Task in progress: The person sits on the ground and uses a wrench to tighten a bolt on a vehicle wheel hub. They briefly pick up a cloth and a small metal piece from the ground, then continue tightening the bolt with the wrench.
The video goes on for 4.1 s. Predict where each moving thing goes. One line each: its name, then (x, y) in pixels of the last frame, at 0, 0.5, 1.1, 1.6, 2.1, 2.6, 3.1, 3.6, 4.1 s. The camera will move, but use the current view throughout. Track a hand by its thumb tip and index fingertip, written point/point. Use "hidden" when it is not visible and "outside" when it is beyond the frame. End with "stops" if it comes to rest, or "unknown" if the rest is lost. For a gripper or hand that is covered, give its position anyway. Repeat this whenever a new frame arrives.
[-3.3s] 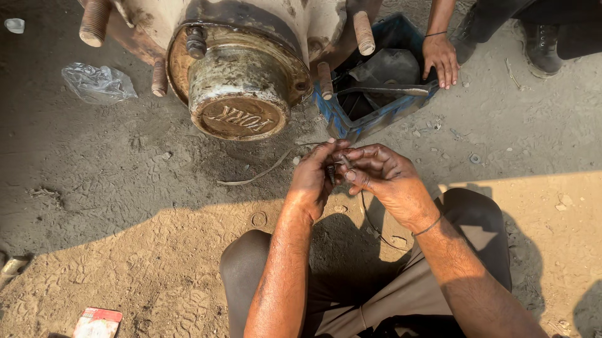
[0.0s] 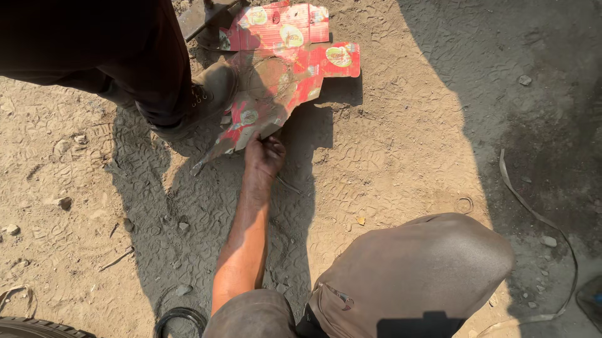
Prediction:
flattened red cardboard box: (275, 75) (280, 82) (456, 102) stops
left hand: (262, 125)/(270, 122) (273, 129)/(280, 133) (416, 199)/(415, 175) outside outside outside outside outside outside

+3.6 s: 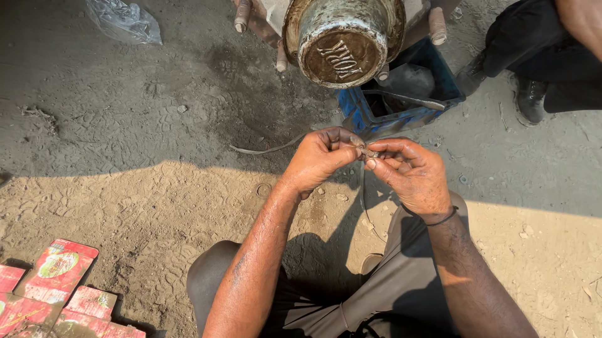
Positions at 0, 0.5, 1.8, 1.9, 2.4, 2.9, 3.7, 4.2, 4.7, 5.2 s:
short steel bolt: (370, 153) (389, 140) (386, 55) (389, 54) (393, 54) (390, 57) (390, 54) (389, 63) (386, 59) (384, 57)
small metal washer: (359, 148) (344, 125) hidden hidden hidden hidden hidden hidden hidden hidden
left hand: (356, 152)/(361, 141) (339, 124)/(350, 123) (320, 82)/(321, 96) (321, 80)/(322, 94) (343, 93)/(336, 78) (335, 70)/(333, 82) (336, 72)/(332, 86) (334, 75)/(330, 83) stops
right hand: (374, 163)/(373, 145) (394, 150)/(398, 139) (387, 65)/(381, 62) (390, 62)/(383, 60) (405, 55)/(397, 62) (400, 54)/(393, 59) (394, 62)/(386, 65) (401, 61)/(391, 66) (399, 61)/(387, 68) (393, 61)/(381, 74)

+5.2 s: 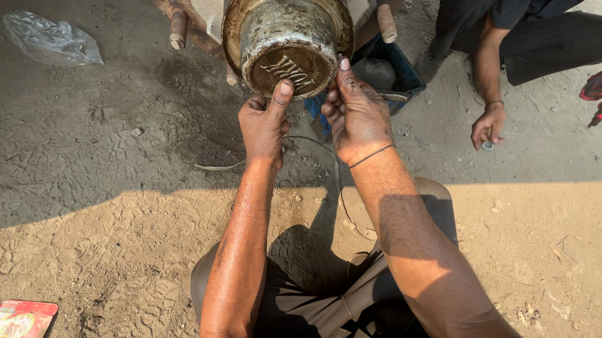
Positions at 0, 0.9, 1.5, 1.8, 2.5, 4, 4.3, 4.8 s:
short steel bolt: hidden hidden hidden hidden hidden (279, 126) (296, 120) (305, 115)
left hand: (286, 84)/(285, 94) (286, 84)/(281, 97) (284, 84)/(281, 95) (286, 83)/(283, 95) (284, 84)/(280, 96) (260, 94)/(286, 106) (281, 102)/(301, 99) (299, 105)/(302, 100)
right hand: (348, 65)/(337, 79) (349, 64)/(342, 73) (353, 64)/(343, 76) (351, 61)/(340, 69) (353, 57)/(341, 71) (290, 129)/(295, 112) (299, 126)/(301, 115) (311, 121)/(309, 111)

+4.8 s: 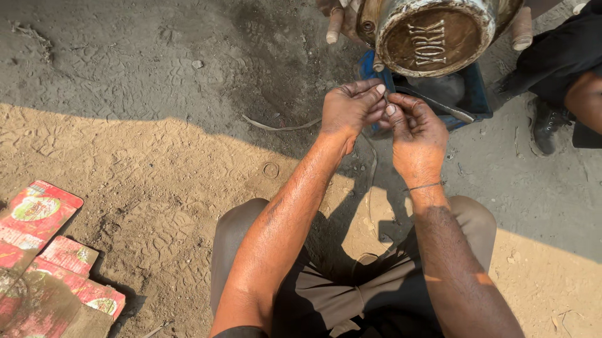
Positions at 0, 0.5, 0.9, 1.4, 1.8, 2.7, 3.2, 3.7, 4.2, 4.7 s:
short steel bolt: (388, 100) (384, 80) (380, 63) (380, 29) (375, 31) (369, 32) (369, 30) (367, 36) (362, 35) hidden
left hand: (379, 89)/(380, 85) (383, 93)/(390, 91) (357, 58)/(361, 48) (351, 41)/(370, 33) (333, 42)/(361, 42) (337, 56)/(349, 66) (338, 58)/(341, 70) (335, 55)/(338, 63) (324, 53)/(325, 64) (269, 40)/(309, 67)
right hand: (391, 107)/(393, 97) (388, 103)/(392, 93) (381, 78)/(384, 67) (387, 44)/(379, 40) (384, 38)/(377, 33) (368, 36)/(363, 28) (367, 36)/(370, 38) (365, 42)/(366, 50) (361, 40)/(362, 41) (348, 42)/(335, 33)

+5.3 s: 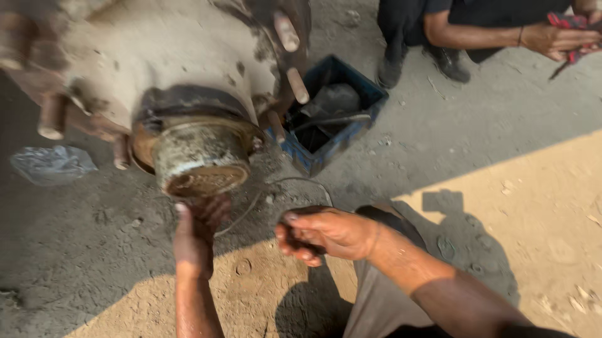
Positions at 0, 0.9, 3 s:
left hand: (180, 215)/(203, 201) outside unknown
right hand: (292, 219)/(285, 240) (398, 152)/(383, 167) (335, 168)/(324, 168)

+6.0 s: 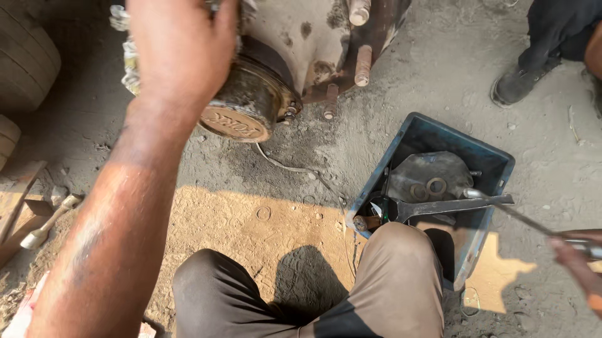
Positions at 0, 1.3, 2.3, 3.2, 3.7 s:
short steel bolt: (291, 112) (291, 112) (291, 112) (295, 111) (304, 111)
dirty olive rag: hidden (324, 165) (309, 159) (320, 156) (315, 164)
long steel wrench: (527, 222) (331, 133) (331, 148) (353, 119) (365, 125)
right hand: (529, 235)/(526, 240) (331, 144)/(332, 131) (340, 159)/(341, 155) (397, 146)/(407, 138) (418, 150)/(426, 144)

